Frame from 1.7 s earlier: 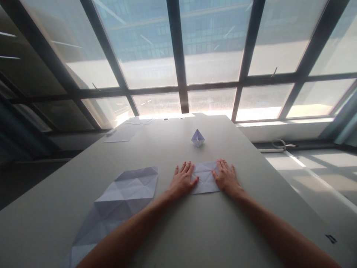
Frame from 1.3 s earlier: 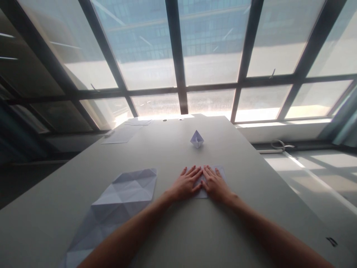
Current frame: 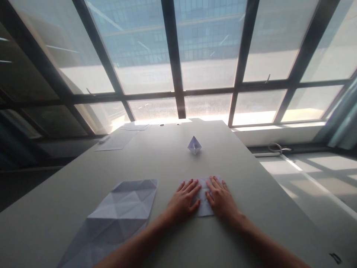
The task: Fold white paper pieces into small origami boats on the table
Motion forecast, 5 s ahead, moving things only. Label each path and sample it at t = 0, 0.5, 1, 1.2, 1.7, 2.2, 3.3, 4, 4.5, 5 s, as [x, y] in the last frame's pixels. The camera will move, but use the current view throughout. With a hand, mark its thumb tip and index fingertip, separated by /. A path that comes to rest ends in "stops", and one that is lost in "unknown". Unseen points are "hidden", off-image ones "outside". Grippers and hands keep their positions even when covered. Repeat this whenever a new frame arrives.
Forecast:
small folded white paper sheet: [204, 197] [204, 197] [204, 196] [203, 197] [204, 194] [203, 194] [204, 193] [207, 190] [200, 193] [196, 198]
left hand: [200, 202]/[203, 185] [200, 203]/[203, 186] [200, 202]/[203, 186] [200, 201]/[203, 185] [201, 200]/[202, 184] [201, 199]/[202, 183] [200, 197]/[196, 179] [199, 195]/[198, 180] [193, 185]/[194, 174] [197, 190]/[199, 178]
right hand: [207, 192]/[206, 180] [207, 193]/[206, 181] [208, 192]/[206, 180] [208, 191]/[206, 180] [208, 189]/[206, 178] [207, 188]/[205, 177] [211, 186]/[211, 174] [219, 171]/[218, 165] [208, 180]/[202, 173] [199, 198]/[195, 183]

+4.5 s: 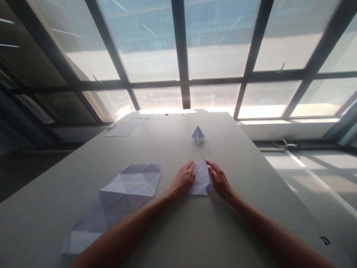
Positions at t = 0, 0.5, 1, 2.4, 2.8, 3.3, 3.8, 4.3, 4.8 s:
left hand: [195, 172]/[195, 162] [198, 177]/[200, 166] [201, 181]/[201, 166] [199, 177]/[200, 165] [199, 177]/[201, 165] unknown
right hand: [210, 167]/[204, 161] [199, 183]/[196, 170] [199, 168]/[199, 159] [204, 176]/[203, 164] [203, 179]/[201, 164] [201, 193]/[199, 169] [205, 175]/[204, 164] [202, 192]/[198, 168] [202, 181]/[200, 167]

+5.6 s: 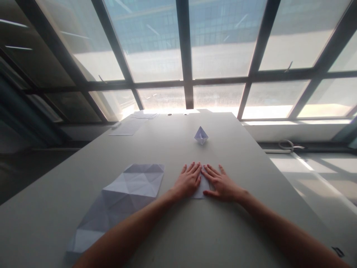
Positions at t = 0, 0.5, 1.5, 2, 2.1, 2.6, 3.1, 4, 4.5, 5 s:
left hand: [200, 177]/[203, 166] [201, 177]/[202, 166] [201, 177]/[203, 166] [202, 179]/[203, 166] [202, 179]/[203, 166] [201, 179]/[203, 166] [197, 173]/[196, 163] [199, 174]/[196, 162] [197, 170]/[196, 155] [195, 165]/[193, 152]
right hand: [204, 193]/[201, 169] [205, 180]/[205, 166] [206, 189]/[200, 171] [206, 181]/[203, 167] [206, 179]/[204, 166] [205, 180]/[205, 165] [208, 175]/[209, 164] [212, 172]/[210, 164] [209, 176]/[205, 170] [206, 174]/[203, 174]

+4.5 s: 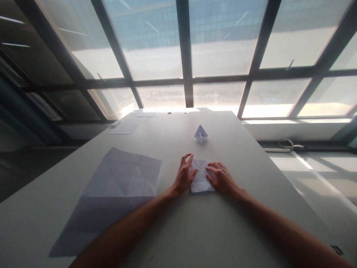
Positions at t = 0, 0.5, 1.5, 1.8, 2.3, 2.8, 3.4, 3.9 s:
left hand: [196, 169]/[195, 154] [194, 164]/[193, 151] [195, 173]/[198, 163] [201, 177]/[205, 167] [202, 178]/[203, 165] [202, 179]/[205, 167] [200, 176]/[199, 162] [202, 176]/[204, 166]
right hand: [208, 175]/[204, 169] [205, 173]/[202, 173] [217, 165]/[217, 158] [217, 171]/[209, 161] [205, 177]/[203, 164] [213, 168]/[216, 157] [210, 169]/[204, 165] [207, 175]/[202, 170]

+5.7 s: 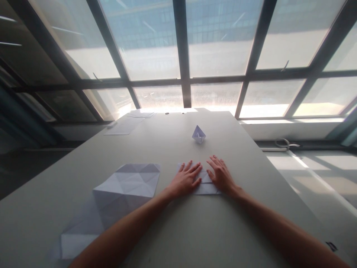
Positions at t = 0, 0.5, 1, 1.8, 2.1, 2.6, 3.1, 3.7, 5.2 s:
small folded white paper sheet: [203, 179] [201, 180] [200, 180] [201, 179] [200, 179] [197, 178] [197, 176] [203, 178] [207, 181]
right hand: [209, 170]/[205, 163] [204, 178]/[196, 172] [204, 177]/[196, 169] [204, 177]/[198, 166] [203, 178]/[198, 166] [204, 176]/[200, 166] [206, 174]/[202, 165] [206, 174]/[202, 164] [205, 170]/[205, 162]

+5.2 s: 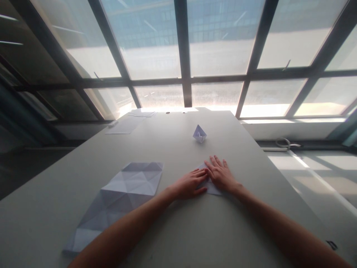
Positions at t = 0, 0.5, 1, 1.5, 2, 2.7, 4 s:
small folded white paper sheet: [208, 180] [204, 177] [204, 176] [203, 176] [203, 175] [203, 172] [204, 170]
left hand: [207, 191]/[213, 174] [208, 188]/[208, 167] [206, 194]/[208, 168] [207, 192]/[210, 170] [206, 183]/[212, 179] [196, 168]/[199, 165] [206, 183]/[206, 166]
right hand: [206, 169]/[205, 161] [209, 173]/[203, 164] [207, 173]/[203, 163] [209, 171]/[203, 165] [205, 178]/[203, 177] [213, 166]/[209, 167] [205, 172]/[209, 160]

